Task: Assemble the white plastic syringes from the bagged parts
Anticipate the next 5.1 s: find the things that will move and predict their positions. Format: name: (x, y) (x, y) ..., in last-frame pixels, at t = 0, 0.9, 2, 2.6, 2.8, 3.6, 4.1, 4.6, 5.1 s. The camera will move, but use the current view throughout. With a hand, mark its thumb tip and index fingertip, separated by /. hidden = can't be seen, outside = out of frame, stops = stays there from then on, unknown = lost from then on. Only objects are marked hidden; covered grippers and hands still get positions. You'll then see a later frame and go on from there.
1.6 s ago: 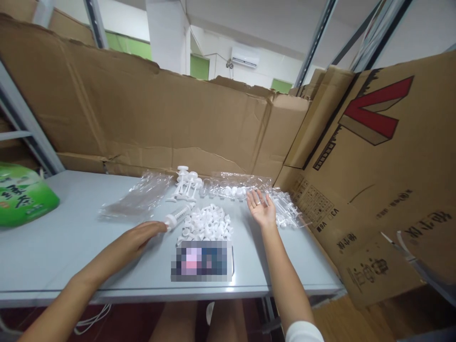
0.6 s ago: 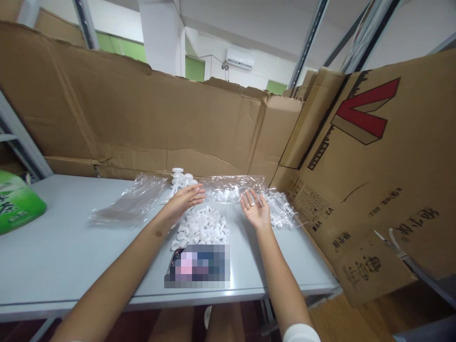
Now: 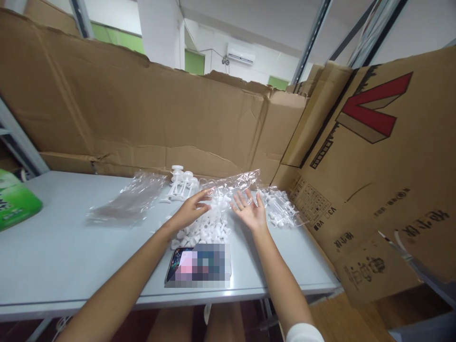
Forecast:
clear plastic parts bag: (229, 188) (230, 190) (233, 190) (224, 191) (229, 190) (239, 191) (236, 190) (230, 189) (233, 183)
left hand: (211, 206)/(214, 190) (211, 210)/(217, 206) (204, 202)/(207, 199) (215, 212)/(213, 209) (210, 208)/(208, 207) (206, 213)/(203, 212) (204, 209)/(203, 209) (213, 209)/(216, 196) (215, 215)/(222, 207)
right hand: (257, 193)/(248, 191) (237, 203)/(239, 190) (239, 201)/(241, 190) (231, 206)/(232, 193) (235, 204)/(237, 190) (247, 198)/(249, 187) (244, 199)/(246, 187) (238, 202)/(239, 187) (236, 203)/(242, 185)

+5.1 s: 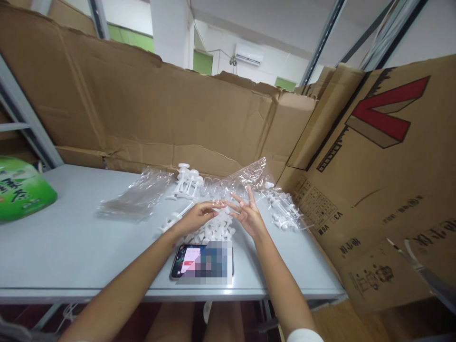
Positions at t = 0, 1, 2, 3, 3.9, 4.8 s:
clear plastic parts bag: (239, 183) (243, 187) (240, 184) (244, 183) (245, 182) (253, 183)
left hand: (220, 214)/(226, 206) (211, 208)/(217, 202) (212, 201)/(222, 199) (208, 196)/(216, 198) (208, 196)/(216, 197) (211, 204)/(212, 206)
right hand: (241, 203)/(247, 186) (244, 201)/(252, 186) (240, 205)/(246, 185) (254, 198)/(260, 183) (242, 201)/(248, 186) (262, 195)/(266, 186)

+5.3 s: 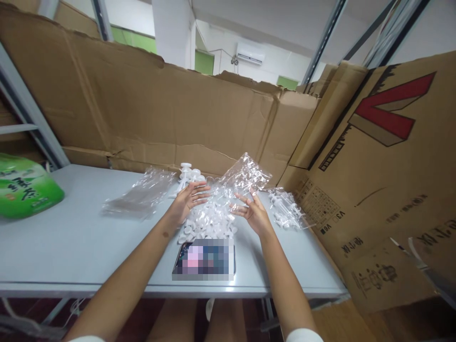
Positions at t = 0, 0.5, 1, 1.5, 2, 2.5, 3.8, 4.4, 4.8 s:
clear plastic parts bag: (237, 184) (214, 225) (213, 254) (209, 248) (214, 234) (221, 216) (236, 175) (226, 177) (227, 193)
left hand: (194, 183)/(205, 183) (202, 189)/(201, 192) (212, 196)/(211, 205) (204, 191)/(206, 196) (206, 194)/(208, 196) (210, 197)/(209, 198) (210, 200)/(210, 191) (216, 203)/(219, 202) (215, 200)/(217, 198)
right hand: (249, 199)/(249, 185) (232, 222)/(221, 210) (239, 201)/(240, 207) (240, 203)/(237, 203) (242, 201)/(243, 204) (242, 201)/(242, 202) (242, 202)/(243, 198) (250, 198)/(251, 184) (235, 203)/(235, 206)

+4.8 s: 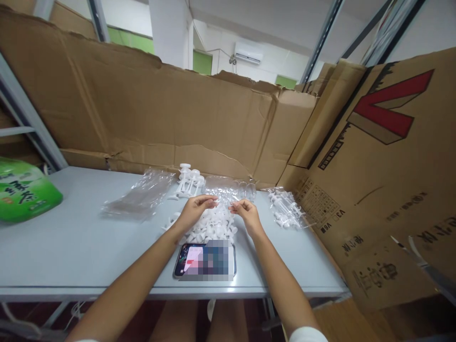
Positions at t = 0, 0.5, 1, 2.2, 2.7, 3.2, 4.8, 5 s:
clear plastic parts bag: (227, 194) (222, 198) (223, 201) (220, 200) (223, 199) (230, 188) (137, 193) (140, 193)
left hand: (215, 200)/(217, 199) (213, 202)/(214, 189) (212, 207)/(218, 193) (212, 199)/(206, 188) (209, 196)/(204, 184) (207, 195)/(202, 177) (109, 190)/(109, 178) (115, 198)/(111, 189)
right hand: (235, 203)/(235, 206) (234, 204)/(239, 198) (235, 209)/(238, 208) (232, 205)/(233, 206) (233, 204)/(233, 203) (236, 207)/(240, 189) (236, 210)/(230, 203) (237, 211)/(229, 205)

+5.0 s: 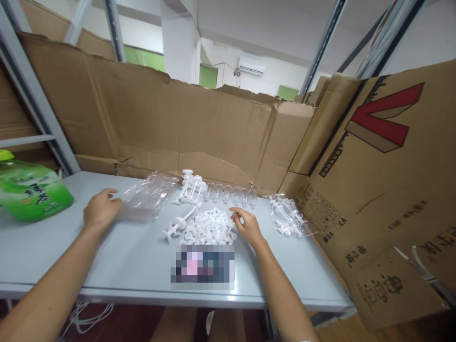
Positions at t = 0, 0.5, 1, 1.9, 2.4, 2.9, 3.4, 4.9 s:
white syringe plunger with cap: (180, 224) (180, 224) (180, 224) (210, 213) (240, 196) (244, 204) stops
clear graduated syringe barrel: (189, 216) (189, 216) (189, 216) (224, 212) (242, 206) (232, 212) stops
left hand: (121, 201)/(118, 193) (121, 205)/(116, 195) (171, 212)/(169, 204) (201, 220)/(212, 209) (211, 209)/(219, 197) (217, 222)/(216, 221) (214, 218)/(211, 226) (210, 217)/(207, 221)
right hand: (237, 216)/(229, 210) (236, 217)/(228, 212) (235, 217)/(227, 213) (227, 221)/(228, 204) (236, 212)/(243, 199) (231, 211)/(231, 211) (229, 211)/(230, 217) (228, 214)/(228, 214)

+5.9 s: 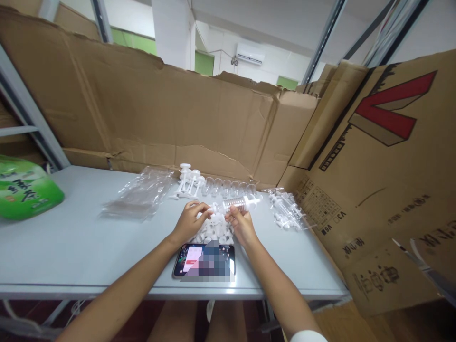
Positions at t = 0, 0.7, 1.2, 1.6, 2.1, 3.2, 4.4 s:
white syringe plunger with cap: (248, 202) (256, 201) (254, 201) (252, 202) (221, 203) (211, 206) (195, 191)
clear graduated syringe barrel: (234, 204) (243, 202) (239, 202) (238, 203) (221, 226) (221, 218) (238, 204)
left hand: (211, 211)/(210, 216) (201, 204)/(200, 203) (187, 209)/(192, 206) (183, 213)/(193, 205) (204, 212)/(215, 205) (205, 210)/(209, 192) (182, 188)/(186, 189)
right hand: (232, 207)/(232, 208) (239, 203)/(241, 203) (236, 204)/(238, 203) (234, 206)/(237, 204) (224, 228)/(217, 218) (219, 221)/(218, 212) (235, 210)/(240, 202)

